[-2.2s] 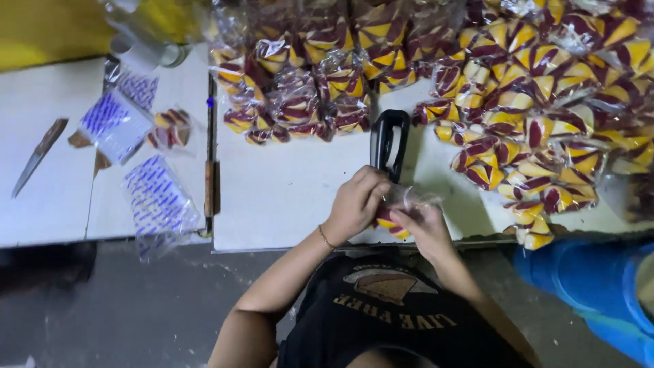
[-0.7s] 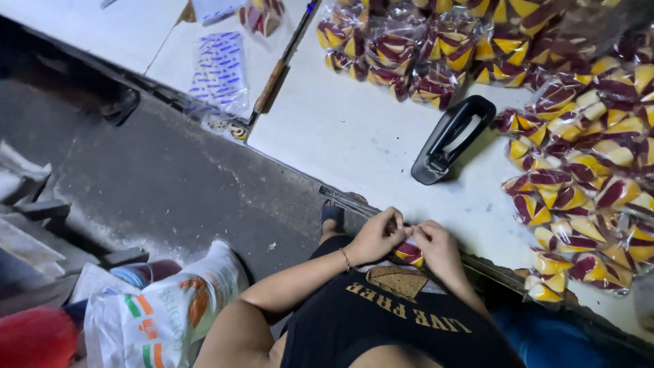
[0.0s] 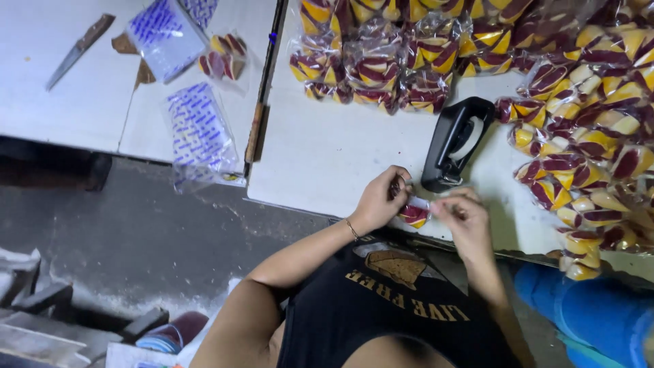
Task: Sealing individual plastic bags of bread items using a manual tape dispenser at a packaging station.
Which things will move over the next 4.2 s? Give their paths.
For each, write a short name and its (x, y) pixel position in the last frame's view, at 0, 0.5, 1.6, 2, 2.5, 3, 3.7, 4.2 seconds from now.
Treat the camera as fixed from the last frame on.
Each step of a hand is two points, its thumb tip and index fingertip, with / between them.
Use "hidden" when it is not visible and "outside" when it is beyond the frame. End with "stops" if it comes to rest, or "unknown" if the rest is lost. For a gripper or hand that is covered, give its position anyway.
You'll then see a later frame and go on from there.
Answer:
clear bag of purple and yellow bread: (414, 213) (402, 205) hidden hidden hidden hidden hidden hidden
clear bag of purple and yellow bread: (373, 65) (373, 65) (451, 265) (464, 285) (451, 282) (441, 266) (421, 209) (435, 206)
left hand: (407, 192)/(408, 181) (417, 145)/(412, 113) (468, 245)/(465, 245) (474, 281)/(469, 277) (454, 274)/(452, 265) (436, 251)/(430, 245) (413, 191)/(419, 174) (415, 130)/(407, 110)
right hand: (433, 202)/(435, 200) (399, 211)/(412, 192) (460, 263)/(455, 259) (486, 268)/(475, 248) (453, 272)/(455, 265) (434, 245)/(440, 257) (430, 202)/(434, 204) (435, 214)/(447, 196)

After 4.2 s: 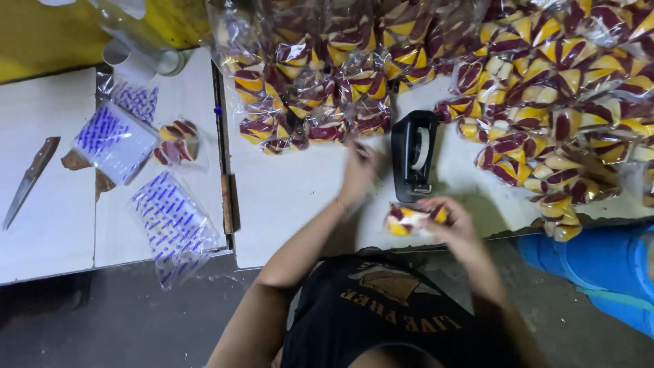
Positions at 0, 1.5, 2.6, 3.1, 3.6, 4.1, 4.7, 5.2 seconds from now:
clear bag of purple and yellow bread: (369, 120) (442, 256) (418, 239) (399, 239) (395, 233) (386, 219) (373, 218) (402, 216)
left hand: (376, 152)/(363, 136) (452, 265)/(443, 258) (418, 255)/(424, 247) (384, 241)/(390, 236) (386, 221)/(385, 208) (369, 205)/(371, 191) (352, 201)/(354, 183) (232, 54)/(234, 56)
right hand: (420, 225)/(425, 205) (463, 253)/(459, 251) (419, 228)/(410, 212) (400, 241)/(398, 236) (406, 212)/(417, 216) (421, 205)/(427, 201) (351, 224)/(358, 210) (405, 216)/(402, 204)

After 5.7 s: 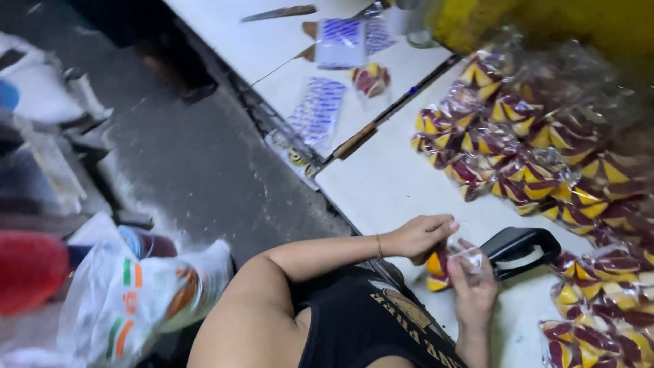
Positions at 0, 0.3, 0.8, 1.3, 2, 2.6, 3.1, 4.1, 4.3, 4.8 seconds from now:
clear bag of purple and yellow bread: (446, 266) (407, 302) (414, 339) (399, 331) (401, 317) (431, 272) (430, 258) hidden hidden hidden
clear bag of purple and yellow bread: (436, 124) (436, 124) (436, 124) (436, 124) (436, 124) (436, 124) (436, 124) (440, 245) (411, 273) (417, 318)
left hand: (457, 225)/(445, 239) (426, 293)/(418, 291) (419, 333)/(427, 330) (401, 323)/(403, 298) (403, 297)/(400, 286) (434, 253)/(432, 246) (436, 239)/(440, 232) (450, 207)/(444, 207) (427, 254)/(423, 252) (412, 318)/(420, 318)
right hand: (453, 261)/(463, 244) (423, 296)/(423, 289) (426, 321)/(431, 312) (410, 325)/(407, 313) (408, 290)/(420, 300) (484, 277)/(491, 280) (444, 247)/(477, 243) (436, 246)/(450, 235) (416, 274)/(447, 246) (425, 302)/(434, 283)

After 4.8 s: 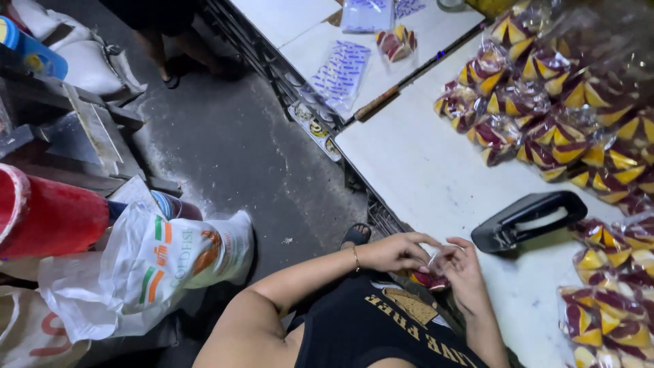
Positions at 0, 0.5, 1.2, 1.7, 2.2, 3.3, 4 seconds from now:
clear bag of purple and yellow bread: (429, 274) (430, 304) (442, 270) (453, 225) (432, 202) hidden hidden
clear bag of purple and yellow bread: (458, 104) (458, 104) (458, 104) (458, 104) (458, 104) (446, 254) (421, 302)
left hand: (424, 269)/(432, 270) (428, 296)/(426, 290) (442, 249)/(445, 243) (457, 204)/(465, 197) (453, 166)/(457, 149) (466, 236)/(462, 236) (427, 293)/(430, 280)
right hand: (438, 259)/(448, 241) (436, 301)/(436, 294) (510, 226)/(511, 231) (469, 223)/(462, 225) (432, 200)/(447, 202) (452, 246)/(460, 244) (435, 300)/(432, 290)

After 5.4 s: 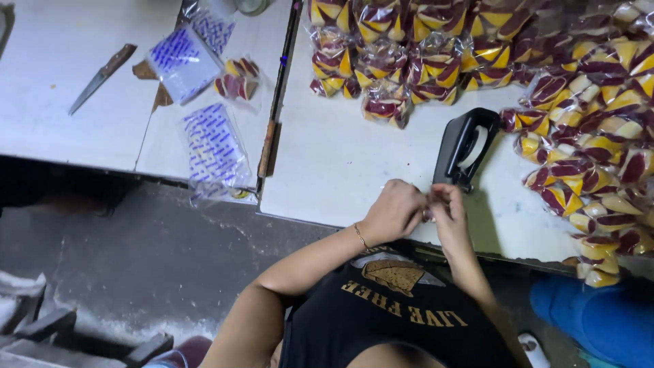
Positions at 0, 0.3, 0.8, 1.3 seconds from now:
clear bag of purple and yellow bread: (426, 213) (402, 211) hidden hidden
clear bag of purple and yellow bread: (386, 103) (386, 103) (396, 131) (415, 229)
left hand: (422, 207)/(421, 212) (389, 140)/(383, 142) (390, 124)/(385, 128) (420, 196)/(414, 210)
right hand: (431, 197)/(433, 186) (400, 215)/(412, 197) (448, 165)/(458, 147) (415, 220)/(422, 209)

